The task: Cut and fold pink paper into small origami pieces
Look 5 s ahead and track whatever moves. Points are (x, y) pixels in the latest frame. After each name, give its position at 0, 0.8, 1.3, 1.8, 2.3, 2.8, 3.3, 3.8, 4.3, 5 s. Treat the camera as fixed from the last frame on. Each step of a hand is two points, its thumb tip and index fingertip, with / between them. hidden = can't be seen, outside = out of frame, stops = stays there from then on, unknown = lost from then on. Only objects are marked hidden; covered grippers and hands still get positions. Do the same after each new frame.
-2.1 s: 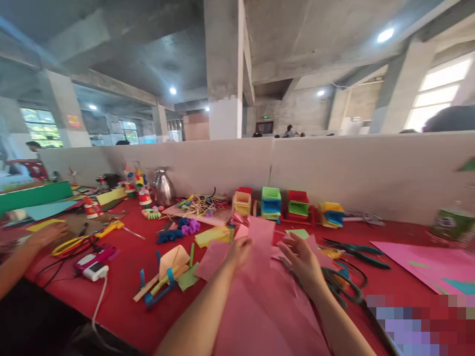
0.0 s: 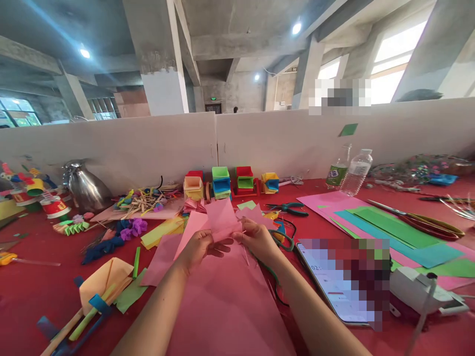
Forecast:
small pink origami paper: (222, 220) (225, 219) (228, 220) (228, 225) (235, 232) (229, 241) (228, 232) (233, 238) (237, 241) (234, 242)
left hand: (222, 235)/(228, 237) (230, 234)/(231, 228) (232, 235)/(235, 228) (227, 231)/(233, 231) (226, 231)/(227, 245) (221, 230)/(227, 231) (228, 230)/(230, 224) (235, 235)/(234, 232) (229, 233)/(238, 232) (224, 233)/(229, 237)
right hand: (232, 234)/(233, 239) (235, 227)/(241, 235) (237, 228)/(245, 236) (236, 231)/(238, 226) (239, 232)/(235, 227) (242, 240)/(230, 238) (241, 234)/(232, 229) (238, 232)/(236, 234) (244, 226)/(241, 228) (241, 229)/(238, 226)

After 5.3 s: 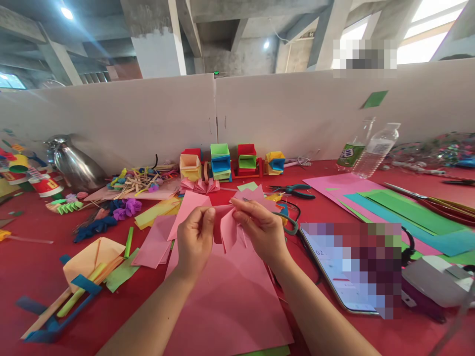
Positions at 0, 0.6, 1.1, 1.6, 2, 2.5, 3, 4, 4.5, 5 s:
left hand: (215, 210)/(218, 219) (215, 212)/(219, 215) (218, 217)/(222, 226) (226, 217)/(227, 221) (222, 217)/(224, 221) (222, 217)/(223, 229) (220, 218)/(226, 217) (224, 218)/(230, 222) (220, 211)/(222, 223) (233, 217)/(231, 237)
right hand: (236, 211)/(231, 198) (234, 214)/(233, 205) (238, 211)/(239, 211) (239, 210)/(243, 211) (238, 211)/(241, 209) (238, 211)/(242, 211) (239, 214)/(240, 211) (242, 213)/(245, 216) (237, 210)/(235, 213) (240, 206)/(241, 215)

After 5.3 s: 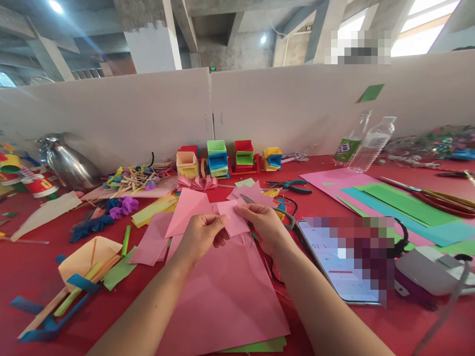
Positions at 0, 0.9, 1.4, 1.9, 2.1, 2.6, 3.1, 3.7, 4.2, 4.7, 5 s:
small pink origami paper: (232, 218) (226, 214) (221, 230) (220, 225) (213, 221) (223, 210) (226, 207) (224, 211) (225, 216) (217, 208) (214, 209)
left hand: (231, 215)/(228, 234) (229, 217)/(223, 230) (224, 215)/(221, 218) (217, 209)/(216, 217) (212, 206)/(212, 211) (213, 206)/(216, 211) (228, 218)/(229, 221) (235, 227)/(232, 219) (227, 216)/(229, 225) (225, 209)/(223, 211) (223, 210)/(226, 208)
right hand: (235, 206)/(239, 214) (229, 212)/(238, 223) (222, 228)/(233, 237) (224, 219)/(230, 231) (228, 216)/(232, 229) (231, 206)/(238, 215) (226, 214)/(230, 214) (231, 207)/(236, 219) (224, 219)/(237, 224) (222, 221)/(223, 206) (217, 228)/(216, 208)

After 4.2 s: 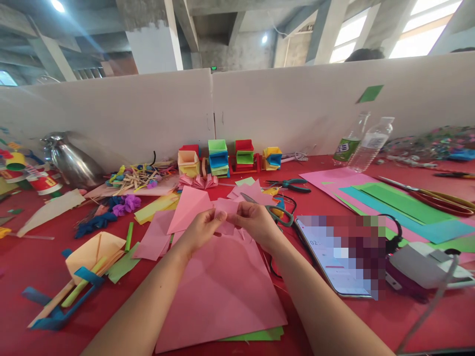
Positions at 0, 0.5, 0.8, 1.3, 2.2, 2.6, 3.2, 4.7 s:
small pink origami paper: (226, 213) (217, 205) (215, 205) (221, 206) (232, 210) (230, 211) (217, 213) (223, 198)
left hand: (227, 212)/(229, 221) (225, 206)/(223, 208) (224, 206)/(226, 205) (220, 215)/(223, 208) (221, 203)/(232, 208) (228, 210)/(228, 219) (223, 208)/(227, 209) (223, 208)/(222, 219)
right hand: (225, 215)/(237, 221) (223, 217)/(223, 203) (217, 223)/(217, 205) (233, 211)/(231, 196) (233, 209)/(234, 190) (238, 200)/(233, 190) (226, 225)/(229, 226) (225, 212)/(231, 222)

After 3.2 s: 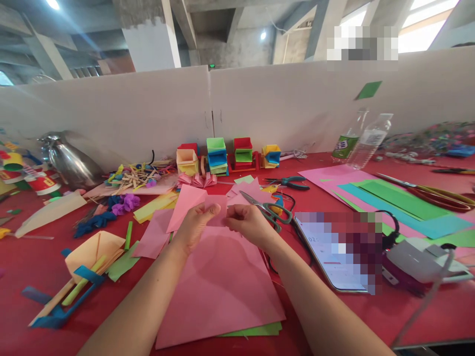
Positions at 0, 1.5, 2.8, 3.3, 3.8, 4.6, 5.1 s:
small pink origami paper: (216, 211) (222, 196) (226, 208) (221, 209) (221, 210) (234, 210) (224, 203)
left hand: (222, 206)/(226, 207) (222, 206)/(222, 217) (221, 209)/(219, 220) (221, 209)/(223, 219) (209, 200)/(209, 209) (225, 212)/(228, 199) (215, 201)/(218, 205)
right hand: (225, 222)/(228, 224) (224, 210)/(231, 220) (232, 202)/(232, 194) (227, 210)/(225, 213) (237, 198)/(233, 196) (240, 199)/(237, 194) (234, 199)/(230, 190)

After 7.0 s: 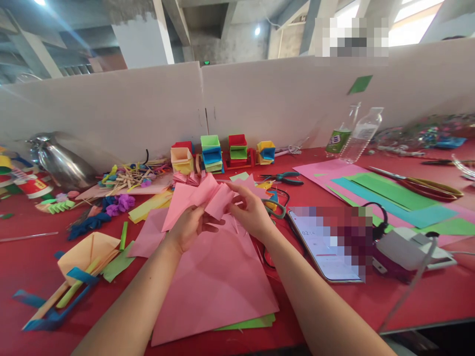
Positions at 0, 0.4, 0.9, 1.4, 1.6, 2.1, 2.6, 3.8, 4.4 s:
small pink origami paper: (212, 197) (209, 196) (216, 204) (215, 203) (218, 205) (220, 205) (213, 203) (217, 202) (223, 205)
left hand: (214, 205)/(216, 209) (210, 200)/(215, 205) (212, 203)/(213, 204) (216, 204)/(214, 207) (217, 203)/(217, 205) (218, 207)/(217, 219) (213, 208)/(219, 208) (214, 201)/(221, 210) (213, 203)/(223, 212)
right hand: (231, 207)/(223, 184) (231, 196)/(226, 195) (228, 206)/(226, 205) (227, 204)/(227, 200) (225, 203)/(230, 204) (227, 201)/(235, 202) (317, 255)/(325, 220) (273, 216)/(280, 195) (226, 210)/(224, 208)

